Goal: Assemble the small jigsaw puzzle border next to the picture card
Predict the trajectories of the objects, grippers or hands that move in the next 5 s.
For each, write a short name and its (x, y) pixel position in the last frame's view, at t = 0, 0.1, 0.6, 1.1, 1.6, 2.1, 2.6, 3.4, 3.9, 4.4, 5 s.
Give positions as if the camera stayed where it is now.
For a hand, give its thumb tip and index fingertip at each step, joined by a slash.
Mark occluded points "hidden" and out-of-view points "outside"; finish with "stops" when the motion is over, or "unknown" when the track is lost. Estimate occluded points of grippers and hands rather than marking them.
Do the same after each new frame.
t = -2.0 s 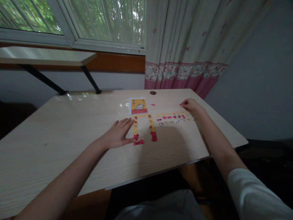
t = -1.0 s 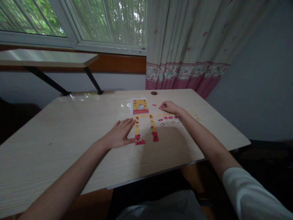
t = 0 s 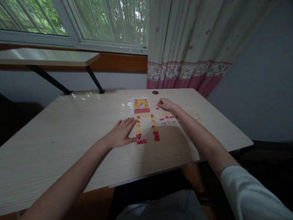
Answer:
red puzzle piece: (157, 109) (157, 109) (157, 109) (157, 109) (157, 109) (157, 109) (157, 109) (159, 110) (159, 110) (154, 131) (153, 138)
red puzzle piece: (157, 105) (157, 106) (151, 126) (148, 140) stops
right hand: (158, 106)/(158, 106) (158, 106)/(158, 106) (151, 126)/(153, 123) (150, 140)/(149, 139) (150, 139)/(149, 138) (152, 131)/(151, 130) (160, 108)/(158, 108) (160, 110)/(159, 110) (160, 111)/(159, 110) (155, 132)/(156, 131) (154, 140)/(153, 139)

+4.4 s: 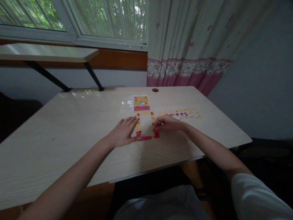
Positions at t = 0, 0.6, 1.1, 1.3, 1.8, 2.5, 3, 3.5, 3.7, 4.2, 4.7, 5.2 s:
red puzzle piece: (154, 128) (153, 135) (153, 135) stops
left hand: (141, 138)/(139, 119) (141, 139)/(139, 119) (141, 139)/(139, 119) (141, 139)/(142, 123) (149, 153)/(153, 142) (149, 153)/(153, 141) (148, 150)/(149, 143) (149, 150)/(149, 143) (149, 150)/(149, 143) (149, 152)/(154, 140) stops
right hand: (155, 129)/(155, 128) (153, 137)/(153, 137) (153, 136)/(153, 136) (156, 132)/(156, 133) (159, 138)/(156, 138) (159, 138)/(156, 138) (159, 139)/(155, 137) (157, 142)/(151, 139) (158, 142)/(152, 138) (159, 138)/(156, 137) (159, 138)/(156, 137) (159, 137)/(154, 136)

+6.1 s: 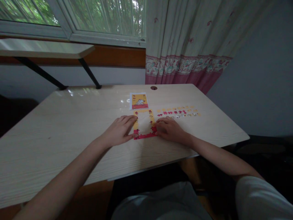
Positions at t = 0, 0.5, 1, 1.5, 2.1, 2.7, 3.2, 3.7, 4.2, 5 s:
left hand: (138, 134)/(138, 119) (138, 137)/(136, 121) (136, 127)/(134, 117) (136, 123)/(137, 120) (137, 124)/(138, 121) (138, 133)/(139, 123) (138, 134)/(138, 124) (134, 127)/(134, 121) (133, 126)/(133, 122) (133, 125)/(133, 122)
right hand: (156, 133)/(154, 126) (156, 135)/(154, 127) (158, 123)/(155, 115) (152, 121)/(149, 115) (151, 120)/(149, 113) (153, 129)/(151, 121) (154, 131)/(152, 124) (174, 107)/(173, 106) (182, 104)/(180, 106) (183, 104)/(182, 105)

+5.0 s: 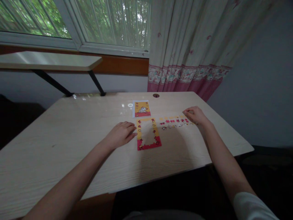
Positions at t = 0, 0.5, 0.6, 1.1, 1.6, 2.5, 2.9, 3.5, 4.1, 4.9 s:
yellow puzzle piece: hidden hidden hidden (189, 115) (189, 115) (188, 113) (188, 113) (190, 112) (188, 111) (151, 119)
left hand: (136, 133)/(135, 130) (138, 128)/(138, 124) stops
right hand: (185, 112)/(184, 112) (189, 111)/(188, 111) (191, 110)/(189, 111) (201, 113)/(201, 114) (189, 114)/(189, 113) (188, 114)/(188, 114) (188, 114)/(188, 114) (190, 113)/(189, 112) (188, 113)/(188, 113) (152, 119)/(152, 118)

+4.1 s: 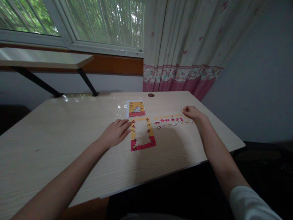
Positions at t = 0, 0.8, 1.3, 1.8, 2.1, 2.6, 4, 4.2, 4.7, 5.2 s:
yellow puzzle piece: (183, 111) (146, 119) (137, 122) stops
yellow puzzle piece: (156, 119) (156, 119) (156, 119) (156, 119) (156, 119) (156, 119) (156, 119) (156, 119) (155, 118) (141, 117)
right hand: (183, 112)/(184, 112) (147, 118)/(147, 117) (138, 121)/(137, 121) (138, 122)/(137, 122) (139, 120)/(139, 121) (172, 110)/(172, 111) (164, 116)/(163, 117) (161, 117)/(160, 118) (156, 120)/(155, 118) (143, 119)/(142, 119)

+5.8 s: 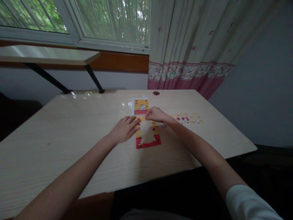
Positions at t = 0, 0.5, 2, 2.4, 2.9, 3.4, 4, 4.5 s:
yellow puzzle piece: (146, 119) (146, 119) (142, 122) (149, 114) (146, 119) (150, 114) (164, 111) (165, 115)
left hand: (139, 128)/(141, 121) (139, 128)/(140, 121) (140, 123)/(140, 126) (138, 121)/(139, 123) (139, 124)/(141, 121) (140, 124)/(141, 120) (137, 124)/(138, 121) (137, 124)/(138, 121)
right hand: (147, 119)/(146, 119) (146, 120)/(146, 118) (142, 125)/(140, 122) (150, 117)/(149, 114) (146, 122)/(145, 119) (151, 116)/(150, 113) (164, 112)/(164, 111) (167, 115)/(166, 114)

